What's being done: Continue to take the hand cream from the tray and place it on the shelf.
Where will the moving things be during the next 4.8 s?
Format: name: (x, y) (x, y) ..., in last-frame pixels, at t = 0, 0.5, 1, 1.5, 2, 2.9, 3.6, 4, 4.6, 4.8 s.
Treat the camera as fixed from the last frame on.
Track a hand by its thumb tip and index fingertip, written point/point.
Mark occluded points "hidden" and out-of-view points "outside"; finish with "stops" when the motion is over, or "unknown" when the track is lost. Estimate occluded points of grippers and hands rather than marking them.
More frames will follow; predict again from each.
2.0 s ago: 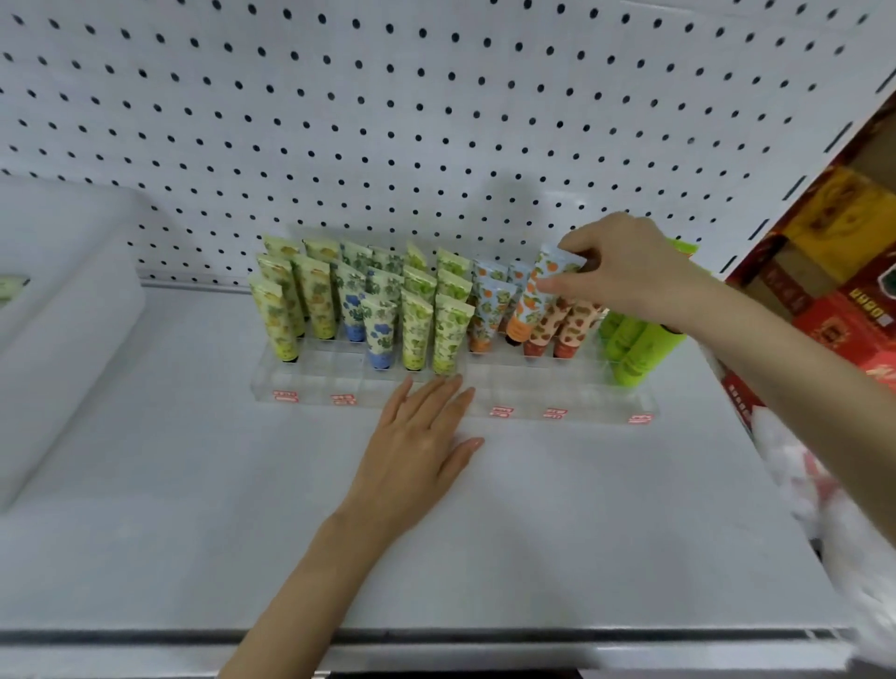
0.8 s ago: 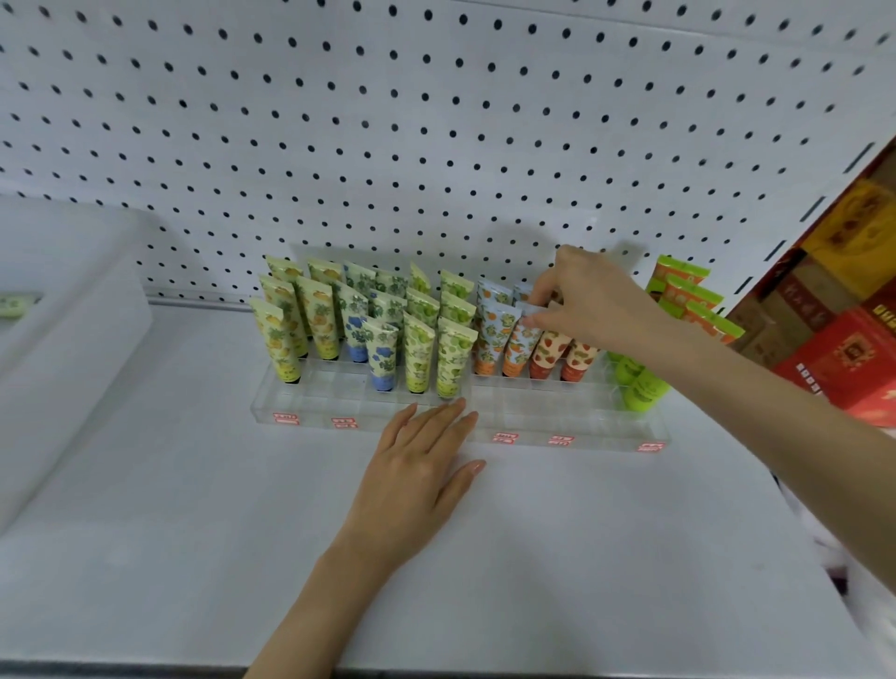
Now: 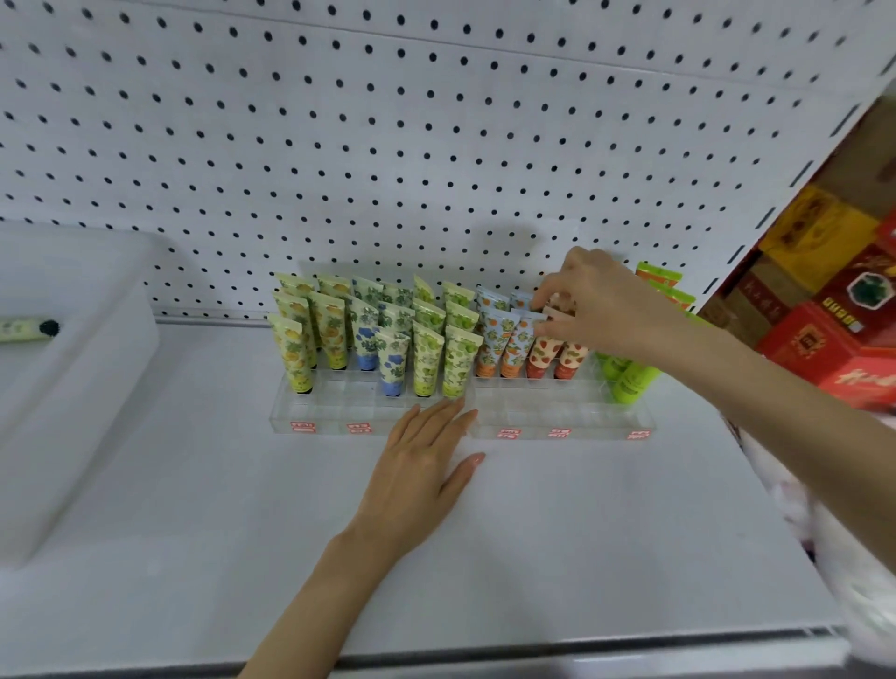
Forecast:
left hand: (480, 451)/(473, 416) (313, 442)/(313, 379) outside outside outside outside outside outside outside outside
right hand: (531, 323)/(532, 300) (437, 414)/(449, 320) outside outside outside outside outside outside outside outside

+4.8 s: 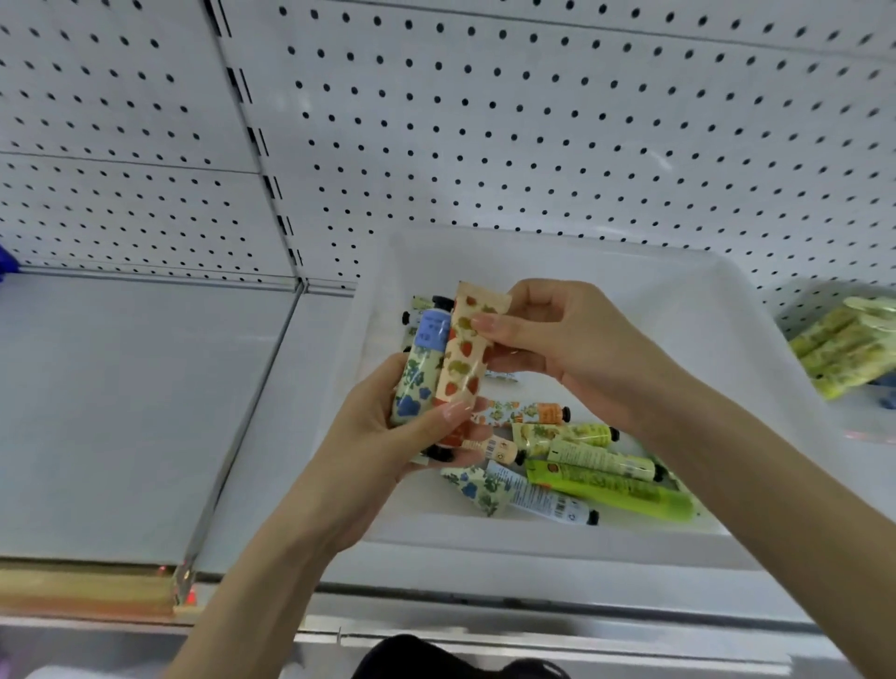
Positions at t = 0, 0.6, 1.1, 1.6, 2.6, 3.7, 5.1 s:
blue floral hand cream tube: (421, 364) (391, 361) (389, 356) (408, 366) (282, 347) (402, 356) outside
beige strawberry hand cream tube: (463, 361) (432, 347) (429, 339) (443, 346) (316, 273) (455, 274) outside
light blue hand cream tube with orange print: (521, 413) (510, 414) (531, 398) (495, 350) (329, 346) (451, 361) outside
beige strawberry hand cream tube: (463, 400) (463, 400) (463, 400) (463, 400) (463, 400) (556, 365) outside
left hand: (463, 408)/(468, 371) (439, 386)/(450, 365) (437, 377)/(444, 347) (444, 356)/(465, 339) (331, 340)/(345, 315) (462, 356)/(478, 336) outside
right hand: (477, 328)/(490, 332) (515, 409)/(522, 406) (533, 397)/(535, 400) (509, 359)/(495, 361) (468, 377)/(470, 374) (547, 349)/(542, 355) outside

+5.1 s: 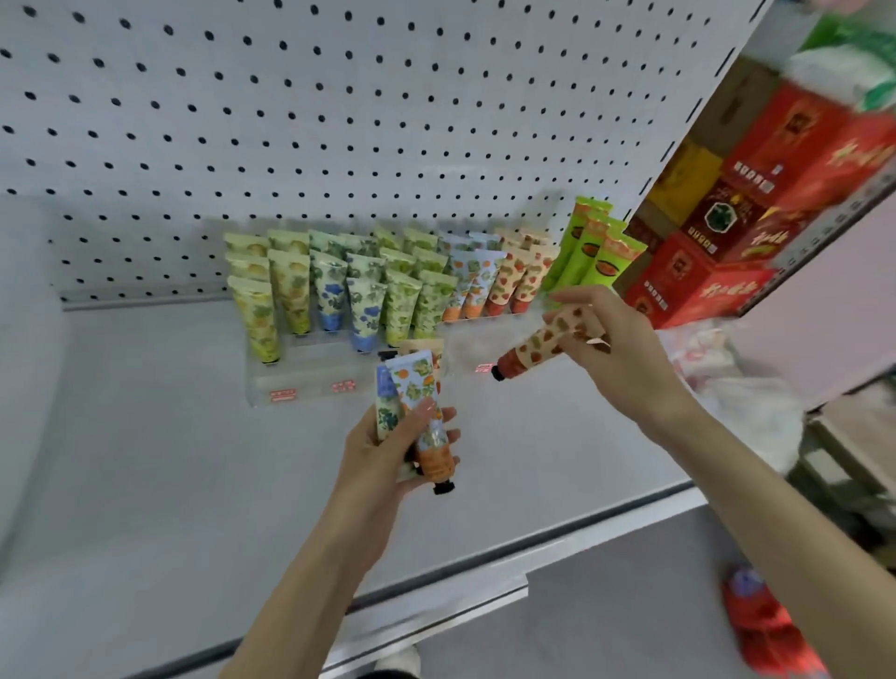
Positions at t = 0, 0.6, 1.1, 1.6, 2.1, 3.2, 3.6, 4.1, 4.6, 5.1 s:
blue floral hand cream tube: (388, 403) (440, 378) (436, 371) (432, 380) (399, 406) (379, 401) (380, 399) (381, 396) (380, 399) (398, 406)
beige strawberry hand cream tube: (427, 353) (470, 329) (460, 325) (457, 327) (427, 390) (409, 392) (410, 392) (410, 390) (410, 389) (434, 396)
light blue hand cream tube with orange print: (424, 417) (466, 393) (457, 390) (457, 396) (442, 437) (490, 291) (491, 298) stops
beige strawberry hand cream tube: (543, 343) (540, 291) (525, 299) stops
left hand: (430, 406)/(434, 388) (484, 385)/(474, 368) (486, 381)/(466, 363) (471, 390)/(469, 368) (460, 431)/(440, 398) (416, 410)/(414, 387) (418, 412)/(415, 388) (417, 409)/(415, 387) (418, 410)/(417, 386) (432, 426)/(432, 396)
right hand: (562, 335)/(547, 297) (546, 280)/(559, 262) (523, 298)/(537, 279) (546, 313)/(558, 300) (459, 393)/(463, 391) (496, 260)/(504, 263) (495, 267)/(502, 269) (494, 275)/(500, 270) (491, 289)/(492, 279) (444, 371)/(448, 376)

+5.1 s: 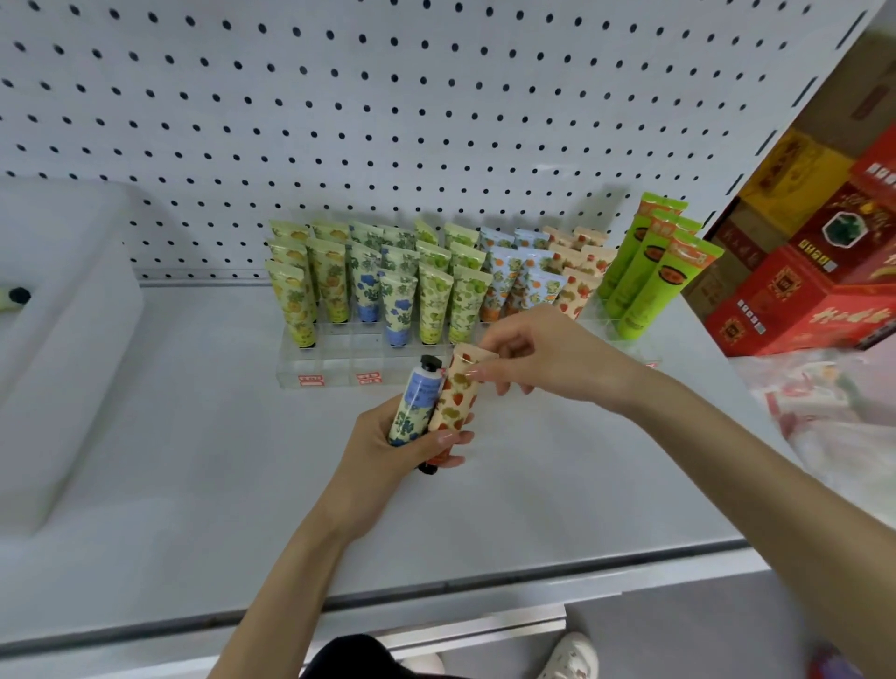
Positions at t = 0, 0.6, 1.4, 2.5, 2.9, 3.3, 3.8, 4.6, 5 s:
blue floral hand cream tube: (416, 403) (458, 384) (482, 379) (433, 397) (379, 399) (375, 382) (357, 288) (357, 305) (359, 304)
beige strawberry hand cream tube: (455, 398) (632, 305) (602, 306) stops
left hand: (448, 429)/(453, 398) (466, 382)/(479, 380) (496, 378)/(504, 385) (414, 386)/(434, 364) (338, 411)/(337, 384) (313, 416)/(315, 400) (322, 386)/(275, 339) (302, 380)/(283, 339) (301, 378)/(288, 337)
right hand: (463, 372)/(468, 378) (641, 275)/(656, 280) (611, 272)/(614, 280) (481, 392)/(484, 408) (403, 399)/(437, 424) (403, 376)/(403, 380) (356, 266)/(367, 251) (346, 281)/(360, 273) (351, 281)/(361, 267)

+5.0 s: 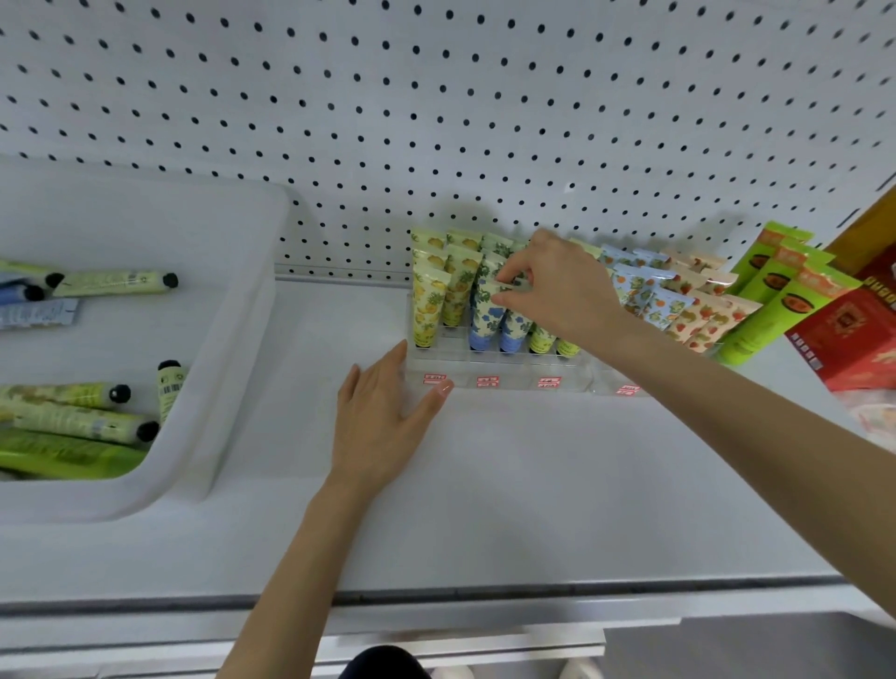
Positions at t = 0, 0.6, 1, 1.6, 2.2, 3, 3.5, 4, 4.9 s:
light blue hand cream tube with printed text: (36, 314) (36, 314) (36, 314) (36, 314) (36, 314) (36, 314) (36, 314) (36, 314) (26, 328)
left hand: (444, 376)/(417, 337) (444, 373)/(415, 338) (437, 375)/(397, 335) (293, 533)/(287, 358) outside outside outside outside outside
right hand: (488, 288)/(494, 275) (488, 288)/(499, 274) (536, 320)/(545, 271) (553, 522)/(613, 365) outside/(9, 262) outside/(11, 261) outside/(12, 260) outside outside/(23, 303)

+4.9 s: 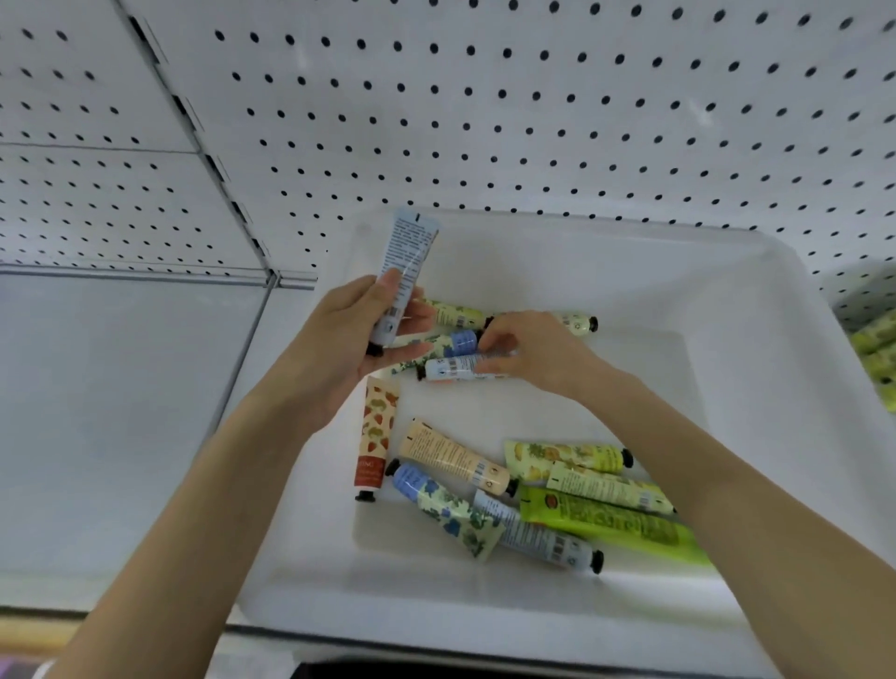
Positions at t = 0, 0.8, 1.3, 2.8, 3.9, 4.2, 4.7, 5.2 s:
light blue hand cream tube with printed text: (400, 277) (432, 303) (404, 284) (387, 262) (373, 247) (371, 244) (366, 241) (383, 253)
light blue hand cream tube with printed text: (463, 368) (466, 328) (443, 295) (428, 267) (416, 273) (413, 273) (410, 271) (422, 285)
blue floral hand cream tube: (440, 347) (440, 347) (440, 347) (441, 324) (411, 263) (409, 258) (407, 254) (424, 274)
yellow-green patterned hand cream tube: (456, 316) (456, 316) (456, 316) (456, 316) (456, 316) (451, 333) (453, 344) (500, 338)
left hand: (391, 274)/(424, 295) (436, 304)/(456, 314) (436, 305)/(449, 286) (407, 260)/(439, 274) (414, 268)/(426, 267) (411, 265)/(426, 260) (411, 258)/(423, 257) (430, 275)/(432, 268)
right hand: (473, 367)/(482, 350) (480, 319)/(476, 305) (477, 274)/(479, 278) (494, 288)/(488, 279) (499, 315)/(505, 318) (465, 334)/(469, 316) (466, 352)/(476, 340) (533, 316)/(538, 309)

